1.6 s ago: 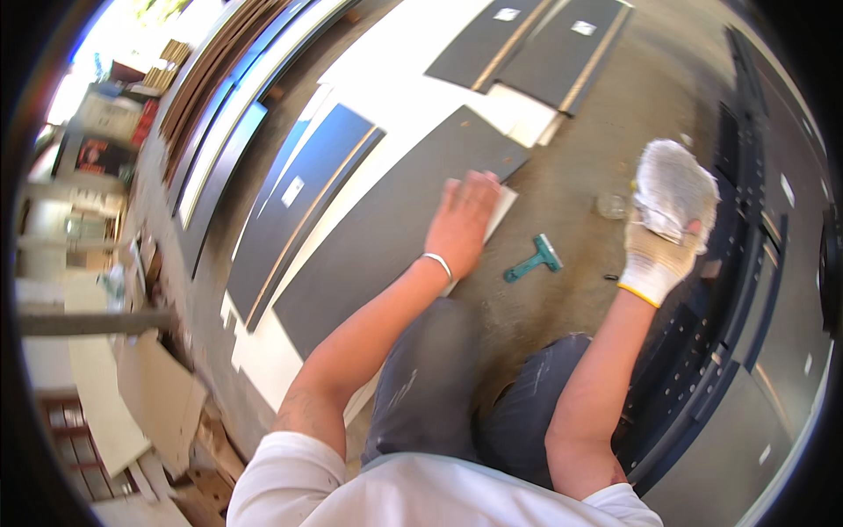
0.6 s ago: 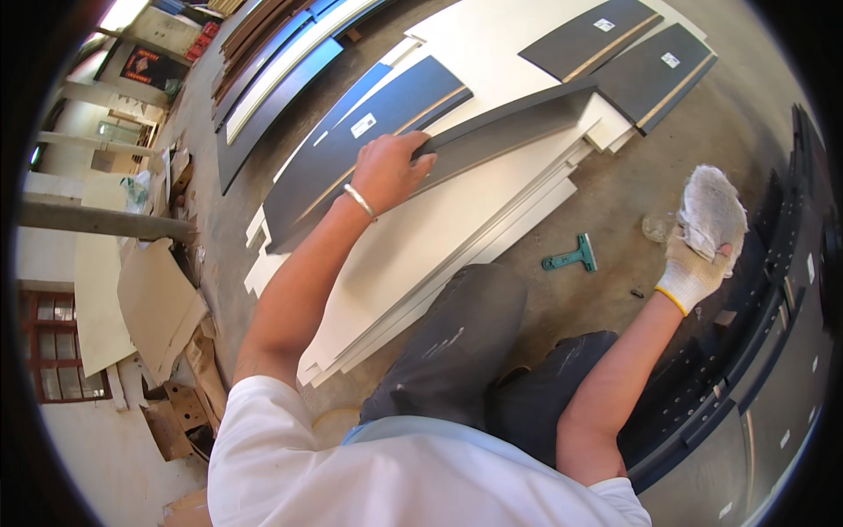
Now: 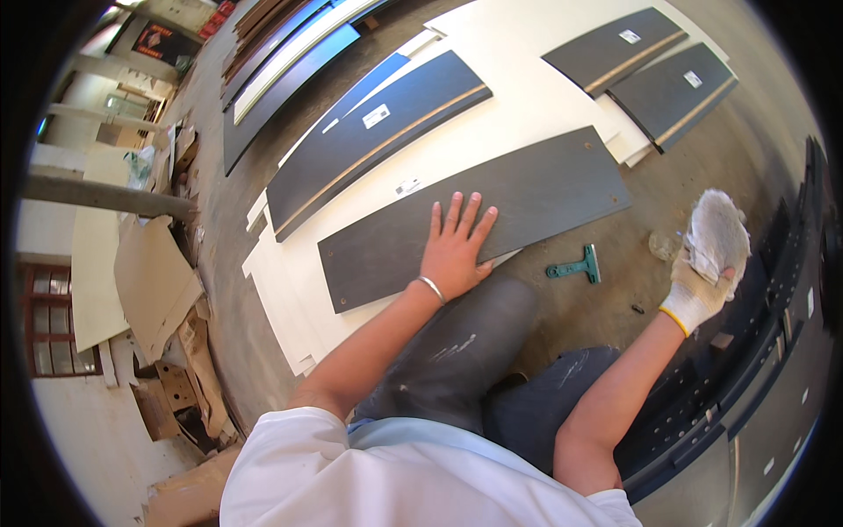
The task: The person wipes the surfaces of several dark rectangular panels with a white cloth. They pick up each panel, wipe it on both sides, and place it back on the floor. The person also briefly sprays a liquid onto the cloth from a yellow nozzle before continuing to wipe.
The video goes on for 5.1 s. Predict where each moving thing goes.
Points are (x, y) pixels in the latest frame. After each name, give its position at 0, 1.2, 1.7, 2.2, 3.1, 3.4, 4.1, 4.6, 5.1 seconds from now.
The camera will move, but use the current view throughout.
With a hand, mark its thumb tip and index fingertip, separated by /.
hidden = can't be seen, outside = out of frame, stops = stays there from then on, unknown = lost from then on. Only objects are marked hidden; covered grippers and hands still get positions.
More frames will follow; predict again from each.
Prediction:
long dark grey panel with drilled holes: (477, 213) (478, 195) (467, 223) stops
white cloth: (718, 235) (720, 246) (727, 262) (729, 267) (553, 157) (537, 162) (502, 174) (498, 166) (494, 171)
yellow air gun with hose: hidden hidden hidden hidden (383, 419) (383, 419) (378, 419) (335, 333) (289, 297)
left hand: (489, 262)/(495, 208) (462, 241)/(489, 203) (465, 243)/(486, 198) (573, 197)/(606, 172) (341, 422)/(336, 415) (384, 445)/(379, 430) (369, 429)/(371, 407) (325, 350)/(318, 341) (289, 314)/(281, 308)
right hand: (735, 269)/(728, 240) (739, 284)/(732, 255) (739, 298)/(737, 271) (740, 306)/(737, 274) (595, 161)/(577, 146) unknown

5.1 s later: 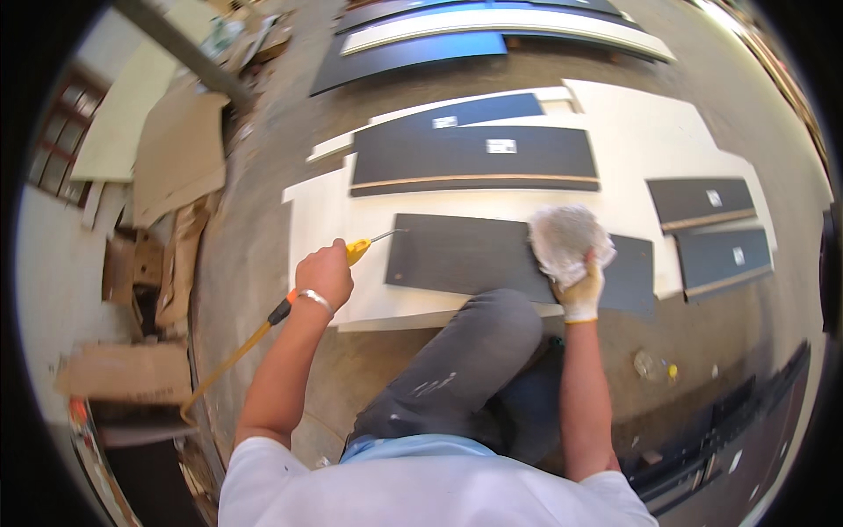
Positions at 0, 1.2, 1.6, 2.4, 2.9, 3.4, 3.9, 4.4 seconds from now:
yellow air gun with hose: (353, 252) (533, 266) (327, 211) (259, 322) (322, 309) (345, 256) (284, 314) (335, 370)
left hand: (345, 266)/(340, 257) (507, 272)/(512, 251) (331, 236)/(325, 222) (265, 341)/(260, 336) (313, 321)/(308, 316) (328, 269)/(327, 267) (284, 332)/(277, 334) (333, 372)/(329, 360)

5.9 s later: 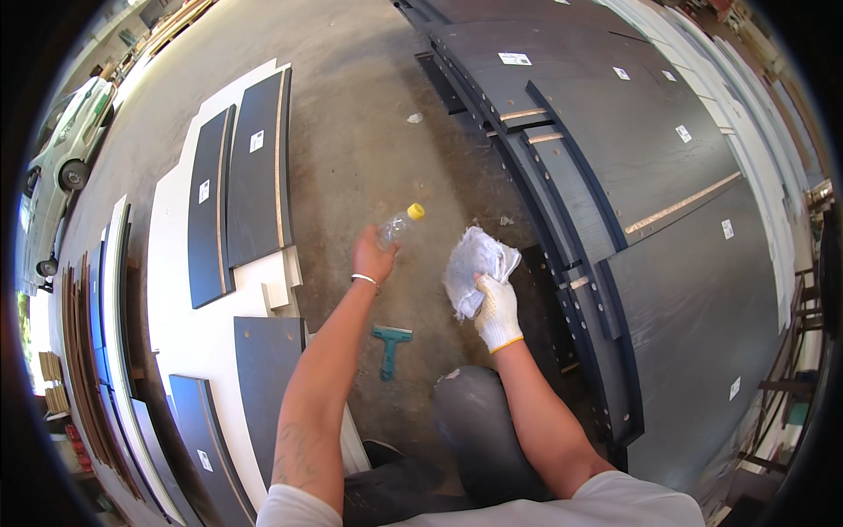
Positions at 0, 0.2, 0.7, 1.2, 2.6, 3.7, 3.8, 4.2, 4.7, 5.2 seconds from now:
white cloth: (477, 267) (464, 261) (455, 264) (480, 263) (318, 416) (245, 288) (246, 282) (304, 459) (297, 337) (228, 355)
clear plastic bottle with yellow cap: (395, 228) (365, 224) (373, 236) (408, 270) stops
left hand: (397, 245)/(380, 230) (360, 234)/(366, 214) (366, 244)/(376, 229) (416, 281)/(397, 268) (321, 479)/(284, 468) unknown
right hand: (474, 276)/(477, 259) (469, 268)/(471, 251) (480, 257)/(461, 246) (518, 263)/(489, 245) (327, 409)/(304, 402) (257, 321)/(242, 302) (254, 301)/(241, 283) (291, 443)/(272, 420) (310, 366)/(290, 350) (257, 391)/(245, 391)

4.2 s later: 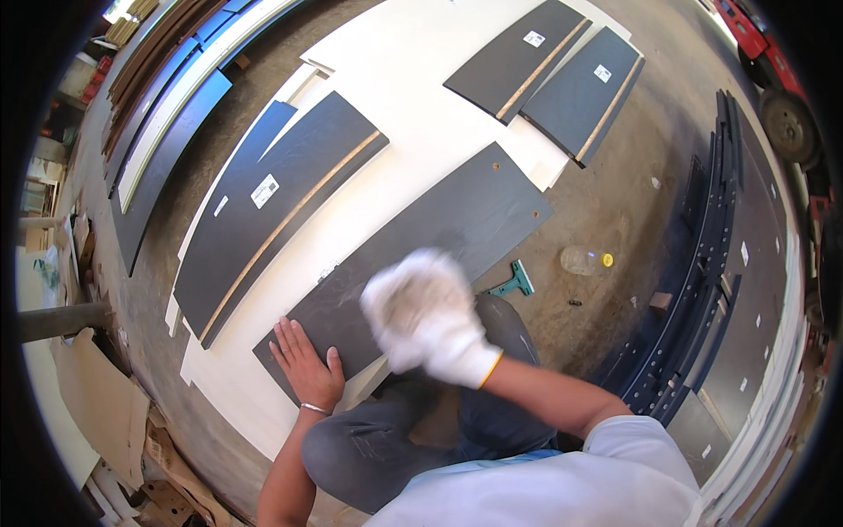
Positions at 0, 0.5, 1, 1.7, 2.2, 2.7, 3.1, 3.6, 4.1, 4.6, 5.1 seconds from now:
long dark grey panel with drilled holes: (408, 250) (408, 250) (408, 250) (408, 250) (408, 250) (408, 250) (408, 250) (408, 250) (408, 250) (408, 250) (354, 204)
white cloth: (412, 303) (514, 215) (468, 160) (277, 366) (278, 384) (409, 331) (368, 365) (382, 355) (404, 319) (550, 253) (565, 286)
left hand: (332, 350)/(292, 321) (338, 351)/(297, 321) (349, 359)/(322, 329) (392, 367)/(401, 337) (392, 354)/(391, 323) (309, 322)/(285, 288) (310, 323)/(300, 289) (300, 330)/(296, 299) (332, 333)/(335, 288) (386, 333)/(361, 283) (294, 235)/(297, 216)
right hand: (423, 281)/(423, 242) (491, 240)/(488, 212) (435, 206)/(418, 192) (304, 383)/(285, 377) (297, 400)/(285, 394) (421, 352)/(394, 344) (386, 388)/(363, 383) (415, 367)/(394, 364) (427, 338)/(401, 316) (570, 254)/(561, 240) (589, 293)/(575, 275)

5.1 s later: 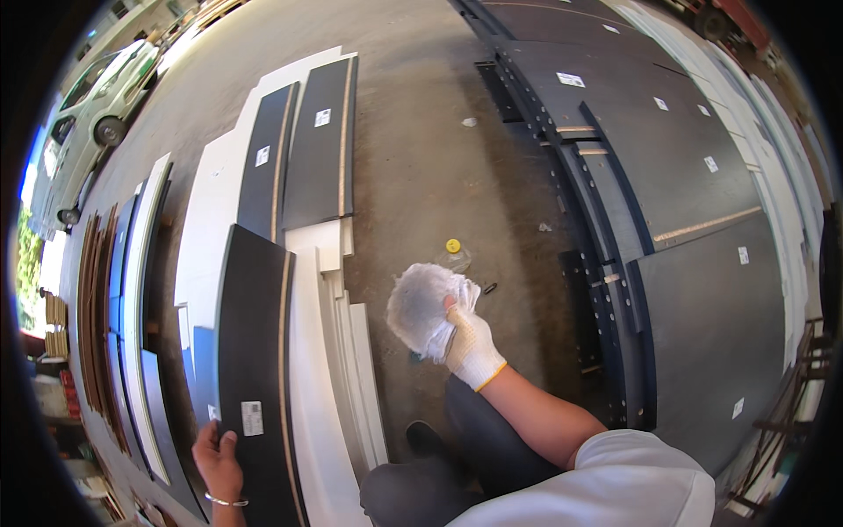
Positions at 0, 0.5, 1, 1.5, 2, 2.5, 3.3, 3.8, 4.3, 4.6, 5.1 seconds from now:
long dark grey panel with drilled holes: (253, 389) (322, 224) (548, 99) (626, 120) (618, 123) (598, 67) (644, 78) (662, 81) (610, 32) hidden hidden
dark grey panel with groove and label: (226, 419) (226, 419) (226, 419) (226, 419) (226, 419) (226, 419) (226, 419) (226, 419) (226, 419) (226, 419) (233, 402)
white cloth: (429, 308) (458, 365) (559, 313) (626, 195) (642, 181) (637, 179) (640, 170) (642, 181) (668, 196) (598, 166) (461, 278)
left hand: (229, 436)/(224, 424) (250, 286)/(236, 259) (514, 53)/(504, 49) (622, 70)/(617, 72) (615, 71)/(606, 76) (606, 36)/(604, 46) (665, 117)/(668, 97) (674, 118)/(679, 108) (549, 193)/(551, 166) (305, 437)/(300, 422) (263, 417)/(214, 395)
right hand: (450, 295)/(435, 288) (479, 350)/(460, 345) (606, 305)/(565, 295) (649, 197)/(631, 202) (661, 186)/(651, 188) (657, 188)/(647, 187) (659, 182)/(648, 182) (663, 188)/(655, 189) (689, 190)/(676, 199) (627, 147)/(611, 161) (465, 238)/(466, 259)

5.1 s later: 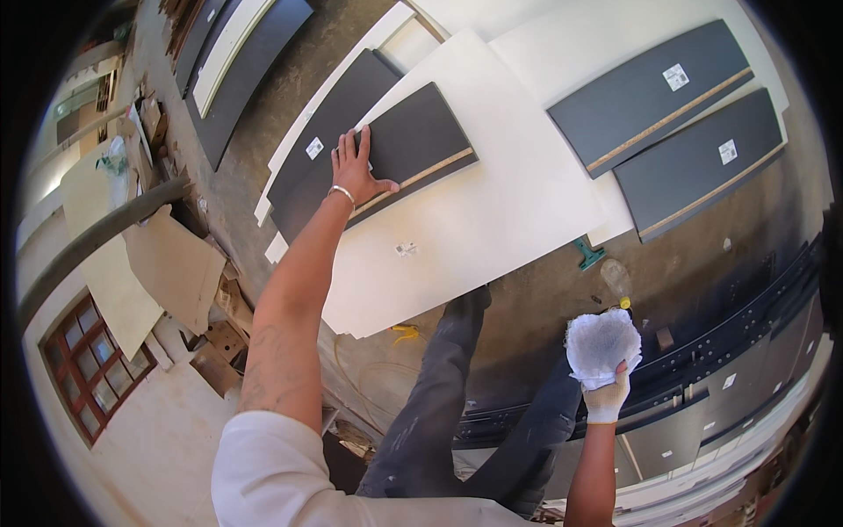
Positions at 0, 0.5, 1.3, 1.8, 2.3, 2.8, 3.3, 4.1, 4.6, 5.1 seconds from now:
dark grey panel with groove and label: (382, 155) (537, 174) (546, 169) (546, 169) (546, 169) (546, 169) (546, 169) (537, 171) (509, 176) (530, 172)
white cloth: (602, 347) (621, 316) (627, 163) (660, 144) (661, 195) (649, 197) (639, 204) (677, 146) (650, 134) (411, 151)
left hand: (397, 189)/(364, 124) (563, 203)/(559, 131) (497, 161)/(479, 121) stops
right hand: (626, 360)/(615, 335) (645, 339)/(640, 311) (615, 163)/(625, 139) (641, 172)/(656, 156) (637, 192)/(656, 179) (606, 212)/(629, 194) (619, 202)/(639, 187) (662, 168)/(663, 159) (626, 160)/(620, 131) (417, 178)/(405, 161)

